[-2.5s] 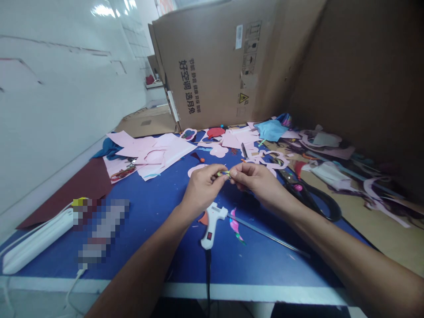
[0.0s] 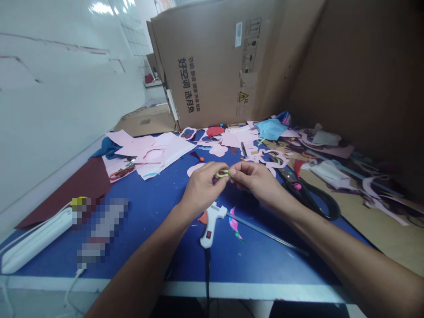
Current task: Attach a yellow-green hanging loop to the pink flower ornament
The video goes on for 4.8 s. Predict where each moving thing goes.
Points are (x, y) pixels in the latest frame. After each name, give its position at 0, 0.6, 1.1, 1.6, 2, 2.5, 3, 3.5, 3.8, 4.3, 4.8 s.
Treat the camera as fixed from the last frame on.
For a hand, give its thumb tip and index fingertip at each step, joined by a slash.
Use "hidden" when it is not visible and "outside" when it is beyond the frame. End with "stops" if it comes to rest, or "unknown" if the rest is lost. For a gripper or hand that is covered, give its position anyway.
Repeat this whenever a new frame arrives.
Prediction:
yellow-green hanging loop: (223, 174) (220, 174) (225, 173) (226, 172) (224, 171) (225, 169) (225, 168) (224, 170) (224, 169) (223, 175) (231, 164)
left hand: (224, 177)/(231, 173) (225, 175)/(227, 174) (225, 173)/(224, 183) (222, 172)/(222, 181) (217, 161)/(219, 174) (221, 165)/(219, 173) (225, 168)/(222, 176) (227, 169)/(223, 176) (222, 167)/(219, 175) (220, 166)/(218, 171) (197, 169)/(195, 165)
right hand: (224, 172)/(232, 179) (226, 173)/(229, 179) (227, 171)/(229, 180) (229, 167)/(228, 175) (229, 168)/(233, 175) (229, 167)/(234, 175) (228, 167)/(232, 174) (228, 169)/(231, 176) (230, 166)/(232, 176) (225, 175)/(229, 180) (229, 169)/(237, 171)

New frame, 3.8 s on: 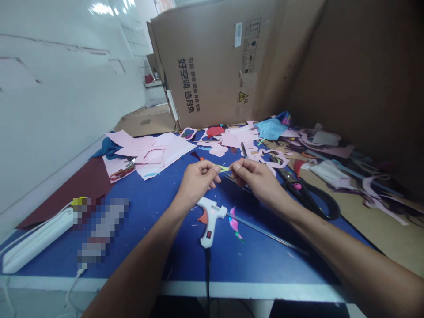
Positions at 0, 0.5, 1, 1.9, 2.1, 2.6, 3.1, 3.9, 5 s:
yellow-green hanging loop: (224, 169) (223, 175) (231, 164) (236, 159) (236, 159) (235, 159) (230, 161) (217, 167) (235, 160)
pink flower ornament: (195, 171) (195, 171) (195, 171) (195, 171) (195, 171) (195, 171) (195, 171) hidden (207, 171)
left hand: (222, 167)/(219, 175) (220, 166)/(218, 171) (197, 169)/(195, 165) (211, 172)/(217, 172) (214, 175)/(216, 180) (230, 166)/(224, 168) (231, 165)/(225, 167) (220, 173)/(217, 176) (207, 179)/(204, 173)
right hand: (230, 166)/(232, 176) (224, 175)/(228, 180) (229, 170)/(237, 171) (235, 165)/(241, 167) (234, 166)/(239, 167) (232, 165)/(238, 167) (230, 165)/(234, 170) (235, 163)/(231, 164) (240, 156)/(241, 163)

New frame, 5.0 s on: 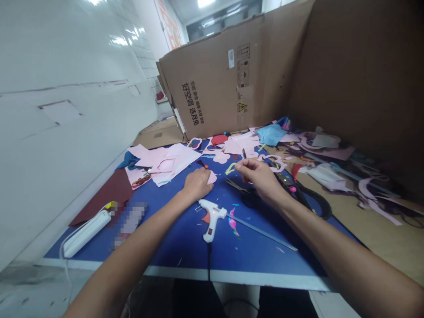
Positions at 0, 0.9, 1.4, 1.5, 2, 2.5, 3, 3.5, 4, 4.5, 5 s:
yellow-green hanging loop: (231, 168) (218, 170) (218, 154) (216, 154) (229, 126) (230, 134) (226, 138) (224, 137) (219, 135) stops
pink flower ornament: (210, 178) (209, 163) (208, 152) (207, 151) (207, 151) (222, 156) (223, 157) (223, 158) (218, 155) stops
left hand: (212, 184)/(209, 179) (209, 153)/(209, 156) (210, 144)/(208, 147) (209, 141)/(208, 144) (211, 141)/(211, 144) (226, 145)/(225, 148) (227, 146)/(227, 146) (226, 147)/(227, 148) (222, 143)/(221, 147) stops
right hand: (233, 165)/(237, 170) (217, 166)/(223, 169) (217, 149)/(224, 155) (216, 149)/(222, 154) (227, 123)/(235, 128) (233, 129)/(234, 133) (228, 133)/(228, 136) (226, 135)/(227, 138) (215, 142)/(224, 147) stops

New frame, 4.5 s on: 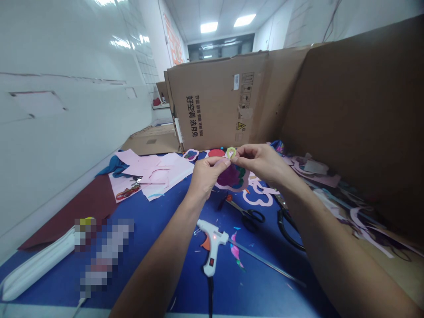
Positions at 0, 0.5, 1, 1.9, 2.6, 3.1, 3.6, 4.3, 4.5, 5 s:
yellow-green hanging loop: (231, 153) (231, 153) (227, 151) (231, 152) (228, 152) (230, 153) (231, 156) (239, 155) (236, 158) (235, 164)
pink flower ornament: (231, 175) (232, 176) (228, 173) (231, 175) (228, 173) (229, 175) (231, 178) (219, 171) (197, 168) (203, 195)
left hand: (233, 161)/(232, 164) (235, 161)/(230, 166) (233, 157)/(226, 163) (234, 159)/(229, 164) (233, 159)/(228, 164) (231, 160)/(228, 165) (233, 166)/(231, 168) (218, 162)/(219, 166) (196, 160)/(197, 160) (209, 201)/(211, 198)
right hand: (227, 159)/(233, 163) (227, 161)/(234, 165) (226, 161)/(233, 164) (226, 159)/(234, 164) (230, 156)/(234, 162) (226, 163)/(233, 166) (229, 155)/(232, 158) (236, 151)/(242, 155) (233, 154)/(239, 157) (231, 158)/(238, 163)

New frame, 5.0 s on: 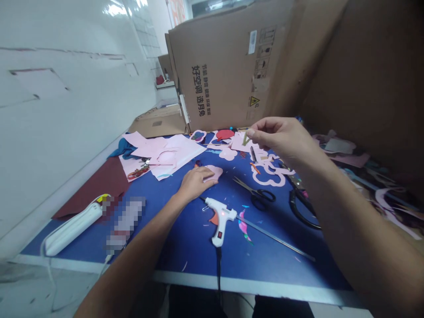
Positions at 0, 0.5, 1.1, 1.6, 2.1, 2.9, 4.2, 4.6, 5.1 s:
yellow-green hanging loop: (246, 139) (245, 170) (246, 167) (233, 167) (223, 172) (184, 164) (200, 167) (208, 169) (210, 169)
white hot glue gun: (222, 217) (222, 217) (222, 217) (222, 217) (222, 217) (219, 214) (246, 209) (247, 177) (243, 179)
left hand: (216, 180)/(218, 177) (206, 183)/(220, 180) (152, 170)/(149, 190) (223, 171)/(220, 176) (225, 173)/(223, 174) (186, 162)/(183, 161) (204, 166)/(199, 169) (213, 169)/(208, 174) (212, 170)/(212, 173)
right hand: (243, 132)/(250, 138) (242, 170)/(249, 174) (243, 166)/(250, 170) (230, 169)/(237, 171) (222, 176)/(228, 178) (217, 225)/(228, 220) (238, 209)/(237, 217) (236, 182)/(237, 184) (234, 185)/(241, 194)

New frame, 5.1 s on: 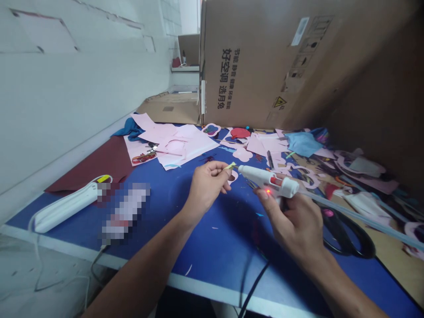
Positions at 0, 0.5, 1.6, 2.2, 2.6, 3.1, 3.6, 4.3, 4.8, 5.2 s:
right hand: (261, 191)/(264, 201) (261, 192)/(261, 192) (263, 190)/(262, 186) (262, 193)/(261, 185) (263, 192)/(263, 182) (261, 194)/(261, 188) (259, 195)/(259, 188) (262, 196)/(262, 188) stops

